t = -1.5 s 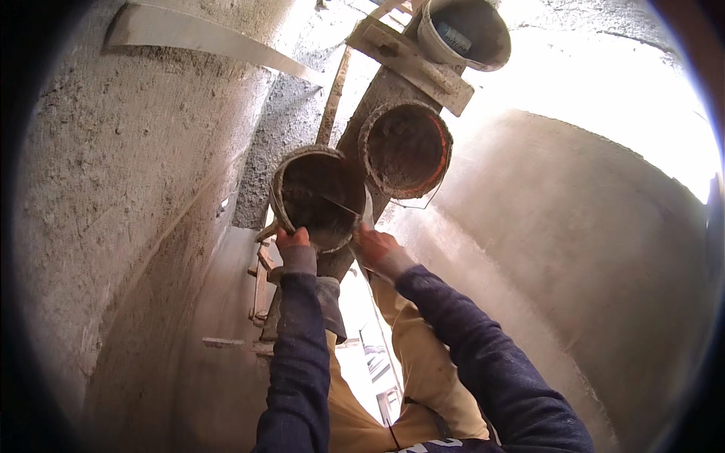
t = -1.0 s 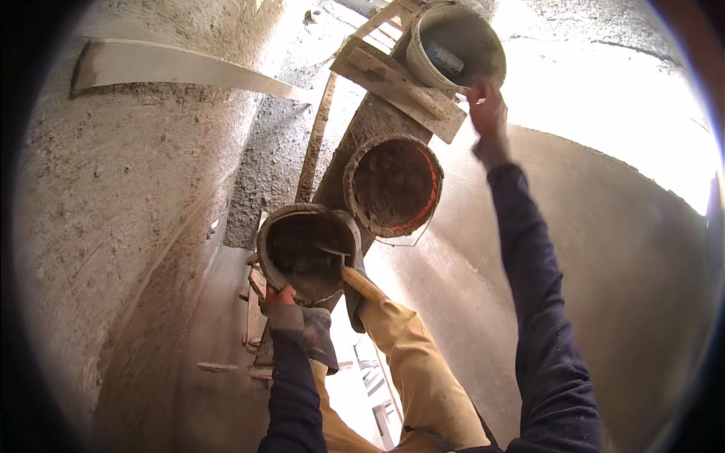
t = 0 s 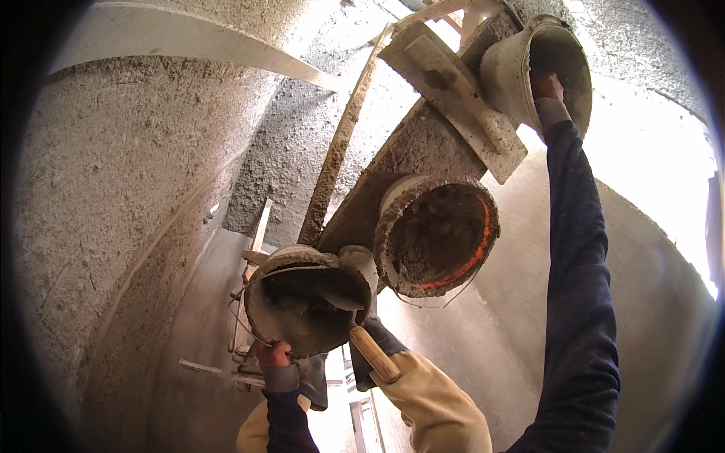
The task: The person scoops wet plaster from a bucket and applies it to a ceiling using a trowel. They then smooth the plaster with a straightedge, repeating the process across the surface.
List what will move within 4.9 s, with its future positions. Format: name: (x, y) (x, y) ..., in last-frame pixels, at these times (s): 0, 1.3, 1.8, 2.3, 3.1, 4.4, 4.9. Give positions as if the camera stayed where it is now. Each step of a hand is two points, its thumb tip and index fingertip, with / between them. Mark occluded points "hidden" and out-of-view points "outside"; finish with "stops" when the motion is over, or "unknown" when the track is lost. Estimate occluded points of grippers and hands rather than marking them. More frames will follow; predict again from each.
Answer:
dark plaster bucket: (308, 301) (321, 284) (320, 288) (260, 375) outside outside outside
wooden-handled trowel: (355, 323) (367, 306) (364, 312) (316, 408) outside hidden outside
small plastic bottle: hidden (367, 331) (550, 131) (550, 131) hidden hidden hidden
left hand: (282, 344)/(278, 337) (300, 312)/(293, 301) (301, 322)/(294, 311) (263, 401)/(248, 385) outside outside outside
right hand: (523, 68)/(541, 75) (387, 322)/(429, 285) (469, 227)/(490, 194) (343, 426)/(323, 411) outside unknown

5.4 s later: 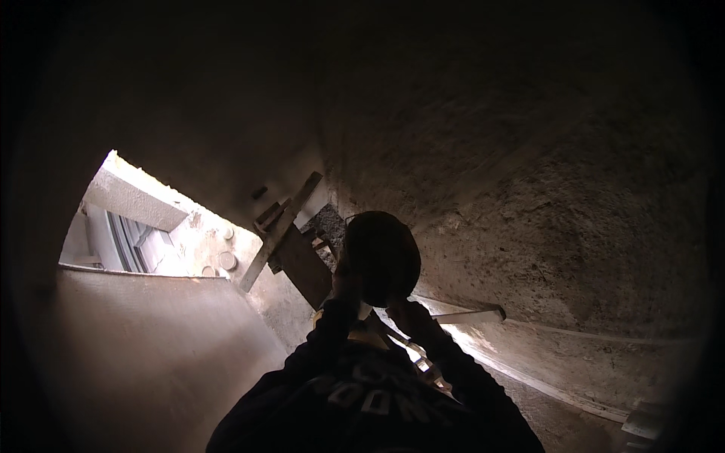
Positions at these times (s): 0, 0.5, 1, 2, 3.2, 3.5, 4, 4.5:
dark plaster bucket: (382, 258) (366, 260) (359, 258) (321, 239) (302, 226) (300, 224) (291, 220) (275, 247)
wooden-handled trowel: (392, 294) (405, 274) (371, 293) (352, 267) (342, 228) (325, 263) (330, 249) (297, 218)
left hand: (357, 271)/(352, 255) (345, 279)/(337, 260) (338, 270)/(331, 252) (302, 254)/(292, 232) (285, 247)/(278, 227) (282, 245)/(278, 228) (274, 240)/(268, 227) (260, 266)/(251, 253)
right hand: (392, 316)/(393, 299) (420, 287)/(416, 278) (379, 302)/(376, 305) (358, 282)/(363, 273) (356, 245)/(353, 236) (328, 280)/(327, 270) (346, 270)/(336, 252) (339, 205)/(336, 200)

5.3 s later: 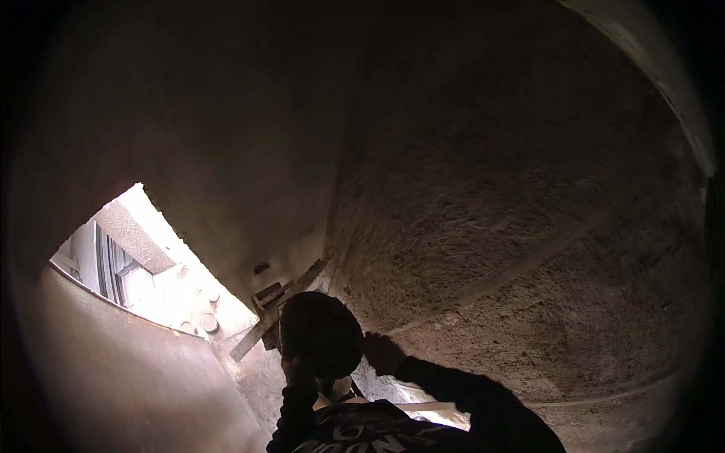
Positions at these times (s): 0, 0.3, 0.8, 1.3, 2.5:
dark plaster bucket: (321, 334) (313, 334) hidden hidden (299, 351)
wooden-handled trowel: (357, 341) (354, 350) (540, 155) (366, 340) (400, 284)
right hand: (368, 354)/(360, 343) (368, 362)/(359, 349) (531, 154)/(525, 146) (386, 354)/(374, 344) (438, 304)/(432, 289)

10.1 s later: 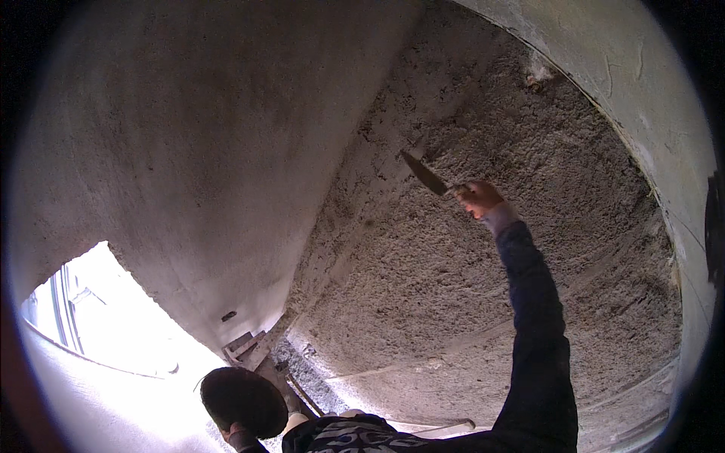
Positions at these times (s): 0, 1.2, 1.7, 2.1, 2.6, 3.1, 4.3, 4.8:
dark plaster bucket: (245, 402) (247, 407) (241, 421) (242, 419) (242, 418) (254, 408) (266, 425) outside
wooden-handled trowel: (438, 185) (443, 219) (394, 226) (462, 181) (354, 287) (314, 390) (486, 333) (450, 322)
left hand: (228, 423)/(221, 416) (233, 425)/(225, 414) (226, 444)/(220, 434) (235, 441)/(222, 433) (232, 441)/(217, 430) (242, 424)/(228, 414) (254, 446)/(242, 437) outside
right hand: (461, 190)/(464, 191) (446, 237)/(451, 222) (409, 234)/(416, 234) (472, 205)/(480, 190) (366, 297)/(370, 298) (344, 402)/(331, 390) (490, 353)/(487, 346) (463, 338)/(463, 332)

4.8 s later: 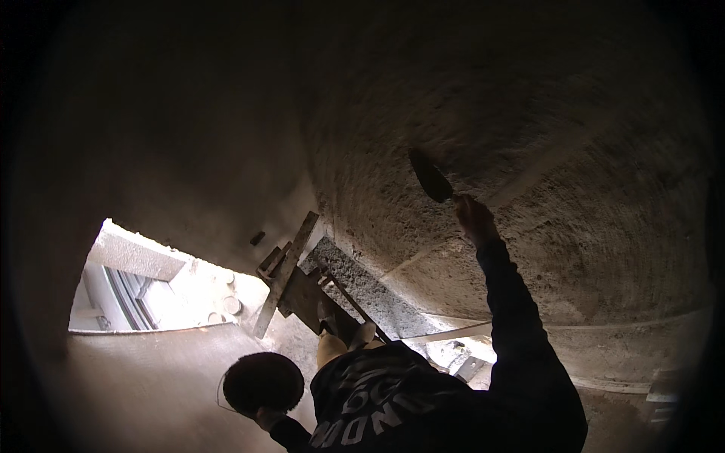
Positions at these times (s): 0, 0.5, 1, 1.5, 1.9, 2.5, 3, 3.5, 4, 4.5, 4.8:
dark plaster bucket: (263, 385) (270, 367) (273, 352) (261, 365) (253, 317) (258, 325) (266, 334) (263, 307) (279, 284) (285, 285) (285, 285)
wooden-handled trowel: (442, 189) (524, 160) (427, 195) (327, 331) (276, 318) (279, 323) (284, 334) (282, 307) (298, 284) stops
flat straightedge board: (285, 273) (285, 273) (285, 273) (285, 273) (285, 273) (285, 273) (291, 274) (327, 289) (376, 302) (383, 312) (374, 307)
left hand: (257, 403)/(251, 400) (260, 381)/(256, 377) (260, 380)/(257, 375) (253, 389)/(250, 381) (246, 347)/(241, 340) (255, 362)/(258, 359) (263, 370)/(266, 370) (255, 347)/(255, 342) (273, 311)/(272, 311) (270, 309)/(263, 310) (312, 295)/(311, 286)
right hand: (461, 209)/(463, 202) (549, 198)/(552, 181) (429, 222)/(428, 216) (353, 340)/(348, 329) (294, 321)/(287, 314) (308, 283)/(300, 269) (292, 271)/(286, 268) (336, 295)/(336, 285) (392, 327)/(398, 321) (386, 330)/(388, 331) (378, 332)/(379, 332)

